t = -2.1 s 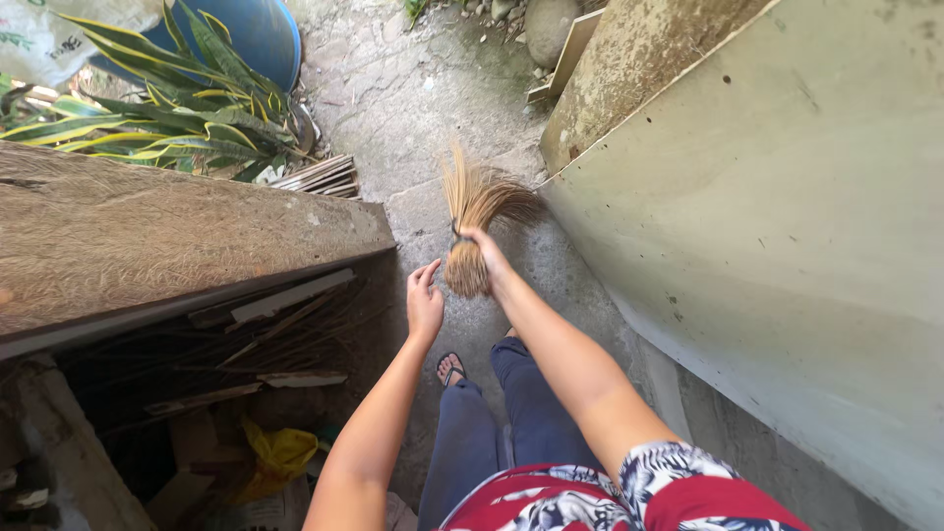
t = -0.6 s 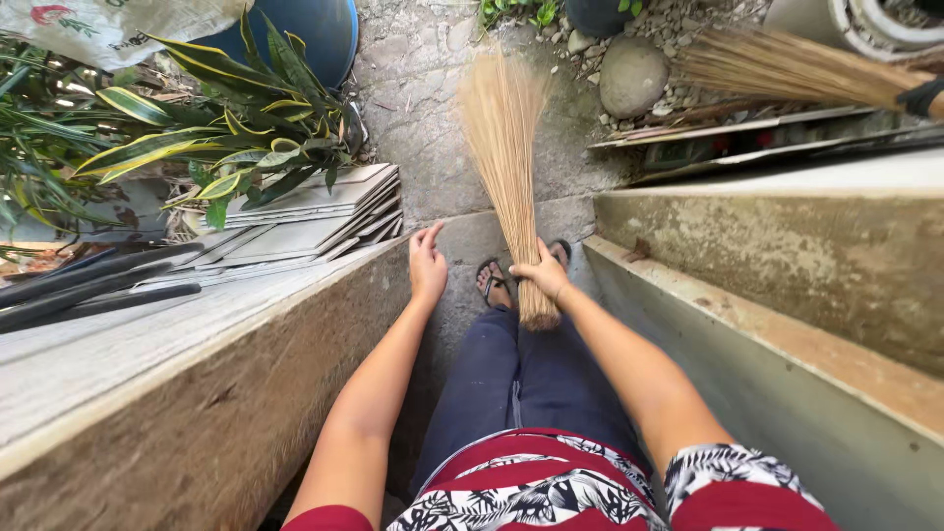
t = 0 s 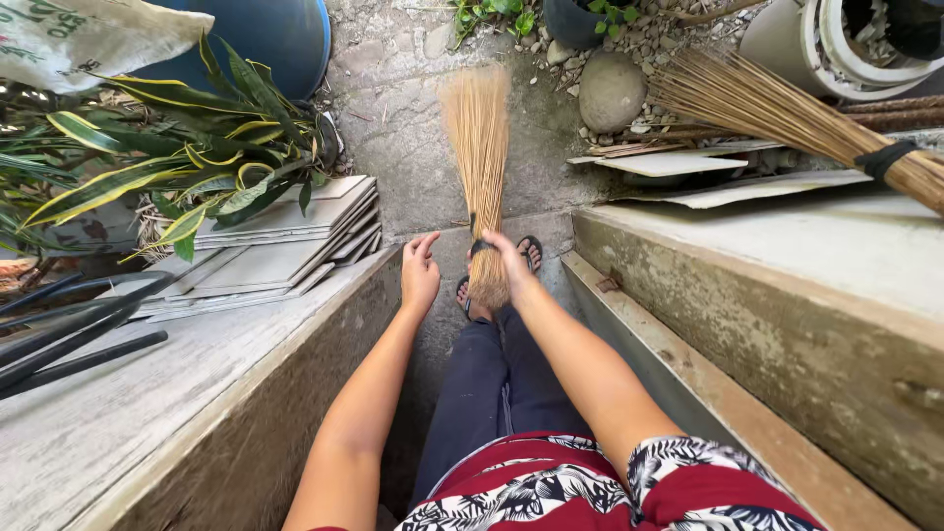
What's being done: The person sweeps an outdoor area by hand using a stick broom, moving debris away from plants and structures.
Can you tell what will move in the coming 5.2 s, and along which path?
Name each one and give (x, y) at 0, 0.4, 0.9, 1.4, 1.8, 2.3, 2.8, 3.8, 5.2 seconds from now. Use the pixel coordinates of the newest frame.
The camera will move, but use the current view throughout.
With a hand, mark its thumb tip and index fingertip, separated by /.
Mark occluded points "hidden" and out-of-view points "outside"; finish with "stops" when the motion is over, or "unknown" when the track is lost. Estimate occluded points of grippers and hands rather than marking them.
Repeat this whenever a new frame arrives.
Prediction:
stick broom with black band: (482, 192) (519, 181) (507, 201) (478, 163) (497, 197) (493, 159) (506, 161) (427, 99) (426, 29)
left hand: (428, 262)/(436, 234) (443, 237)/(451, 208) (434, 239)/(441, 212) (422, 243)/(426, 211) (417, 250)/(418, 216) (414, 249)/(414, 215) (425, 217)/(429, 185) (376, 181)/(385, 149) (386, 116)/(384, 87)
right hand: (488, 229)/(473, 244) (505, 182)/(491, 199) (499, 183)/(480, 199) (518, 189)/(513, 193) (527, 229)/(522, 217) (522, 212)/(522, 188) (511, 162)/(512, 173) (425, 152)/(430, 149) (412, 44)/(409, 57)

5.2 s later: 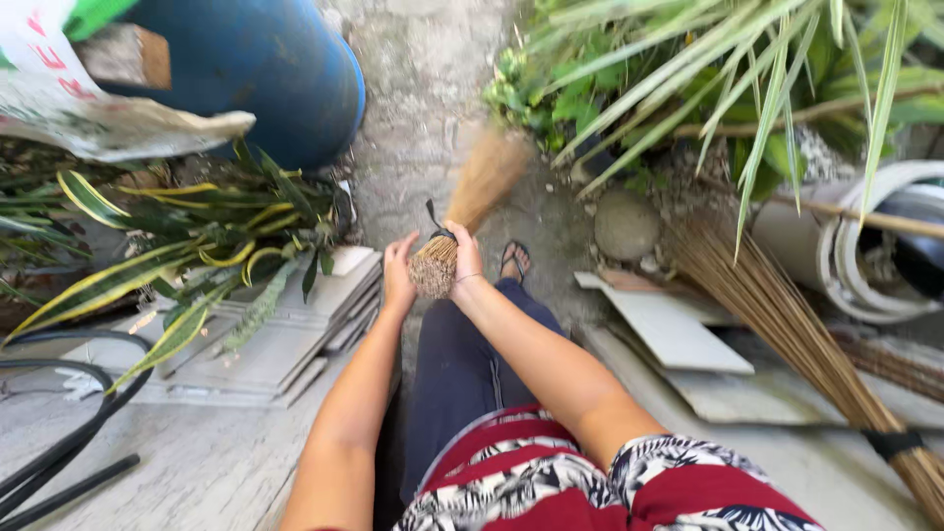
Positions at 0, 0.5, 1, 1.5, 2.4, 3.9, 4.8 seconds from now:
stick broom with black band: (468, 207) (464, 177) (468, 104) (460, 99) (430, 166) outside outside
left hand: (410, 259)/(414, 233) (412, 247)/(418, 217) (418, 241)/(418, 213) (420, 208)/(421, 180) (349, 224)/(342, 195) (399, 105)/(394, 72) (425, 58)/(426, 27)
right hand: (451, 220)/(445, 225) (455, 196)/(444, 205) (472, 156)/(480, 138) (458, 99)/(444, 119) (451, 158)/(453, 175) (446, 21)/(449, 26) outside

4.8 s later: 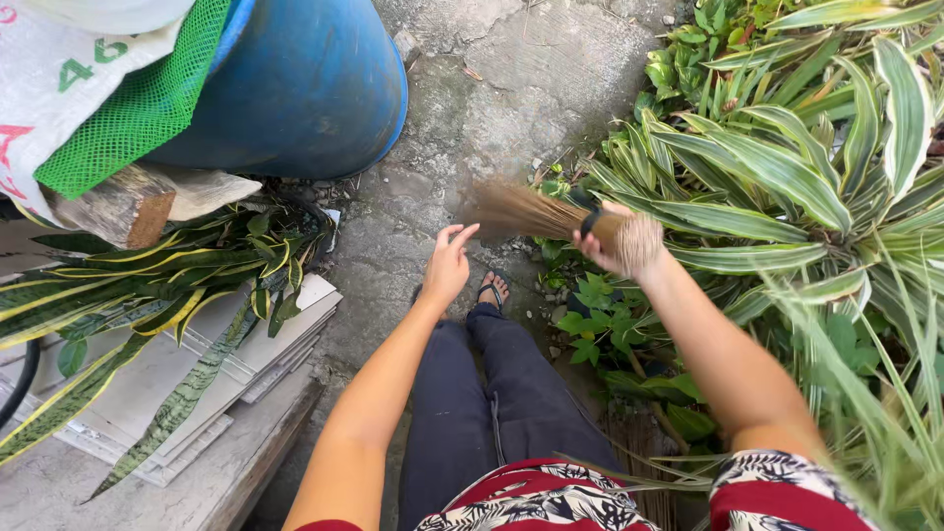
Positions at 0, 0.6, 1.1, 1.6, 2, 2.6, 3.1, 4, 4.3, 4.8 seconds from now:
stick broom with black band: (558, 218) (574, 175) (598, 145) (564, 151) (589, 111) (632, 16) (516, 71) outside outside outside
left hand: (460, 253)/(475, 226) (431, 242)/(447, 219) (424, 228)/(443, 203) (445, 182)/(467, 156) (498, 131)/(522, 105) (523, 80)/(549, 51) (466, 79)/(485, 54) (425, 31)/outside (415, 35)/(415, 8) (416, 13)/outside
right hand: (603, 204)/(585, 224) (576, 225)/(579, 211) (589, 187)/(597, 179) (607, 149)/(588, 160) (580, 166)/(596, 162) (616, 63)/(587, 74) (559, 64)/(545, 89) (473, 5)/outside outside outside

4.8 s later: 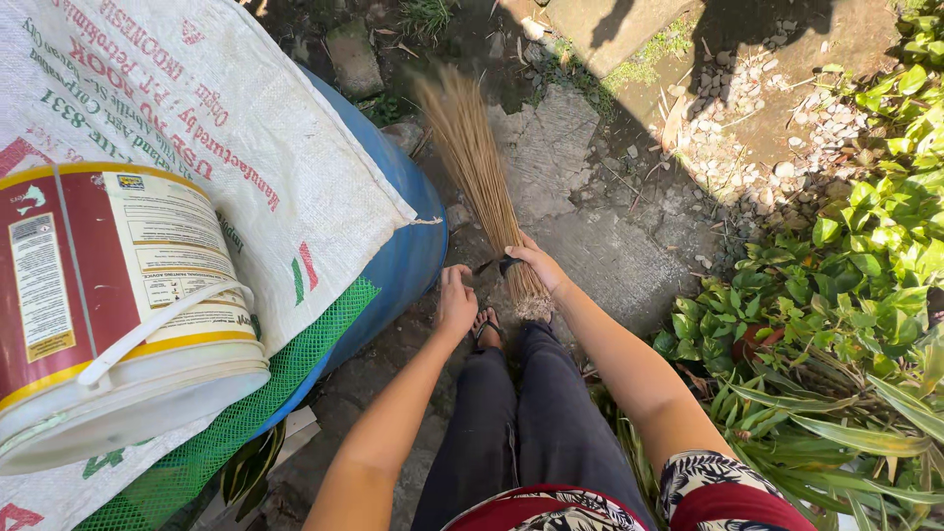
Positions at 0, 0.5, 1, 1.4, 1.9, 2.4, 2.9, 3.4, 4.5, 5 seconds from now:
stick broom with black band: (488, 195) (493, 165) (637, 208) (577, 318) (719, 294) (799, 301) (791, 377) (809, 257) (800, 264) (734, 275)
left hand: (468, 289)/(467, 271) (480, 278)/(476, 260) (493, 282)/(493, 264) (514, 293)/(519, 277) (582, 308)/(592, 291) (692, 327)/(712, 310) (764, 325)/(811, 306) (717, 307)/(753, 281) (704, 300)/(739, 271) (609, 336)/(631, 297)
right hand: (512, 249)/(508, 234) (517, 223)/(516, 203) (609, 268)/(622, 250) (631, 336)/(606, 341) (713, 362)/(709, 334) (791, 347)/(783, 324) (835, 374)/(800, 386) (796, 320)/(795, 293) (825, 286)/(789, 287) (748, 286)/(731, 292)

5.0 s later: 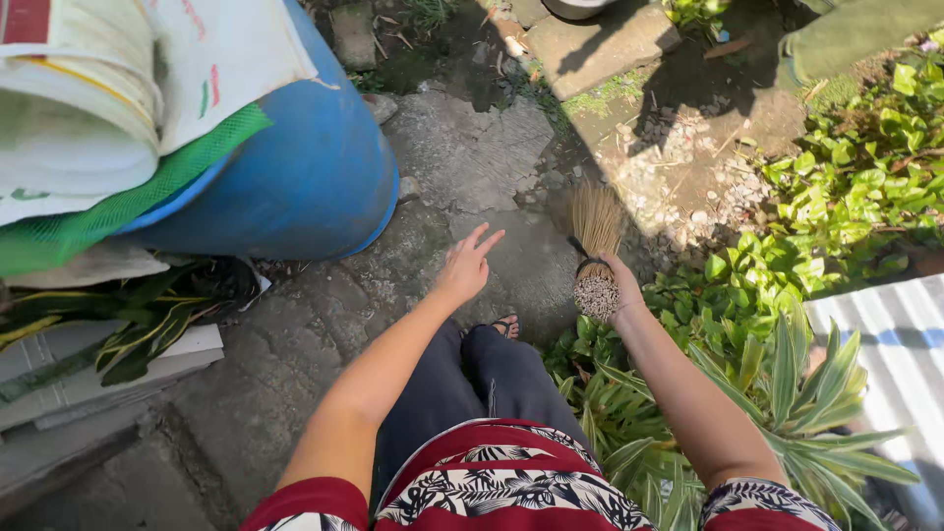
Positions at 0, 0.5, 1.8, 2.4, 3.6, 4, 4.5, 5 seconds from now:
stick broom with black band: (596, 243) (274, 381) outside outside outside outside outside outside
left hand: (481, 266)/(503, 233) (293, 371)/(273, 334) outside outside outside outside outside outside
right hand: (603, 253)/(592, 259) (315, 323)/(313, 346) outside outside outside outside outside outside

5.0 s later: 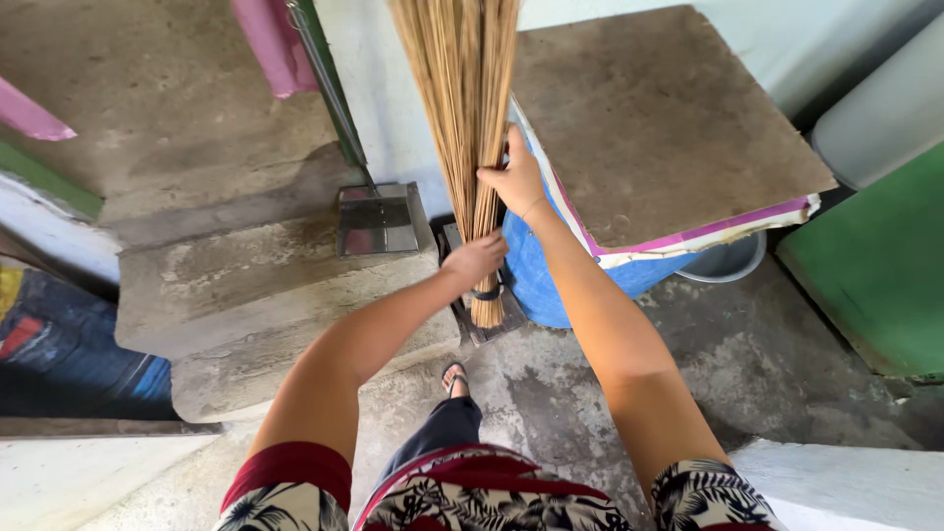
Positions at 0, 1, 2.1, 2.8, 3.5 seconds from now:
stick broom with black band: (469, 133) (474, 88) (480, 310) stops
left hand: (481, 264)/(495, 255) (413, 178)/(432, 166) (315, 418)/(284, 388) outside outside
right hand: (480, 174)/(499, 129) (472, 154)/(489, 125) (373, 328)/(334, 300) outside outside

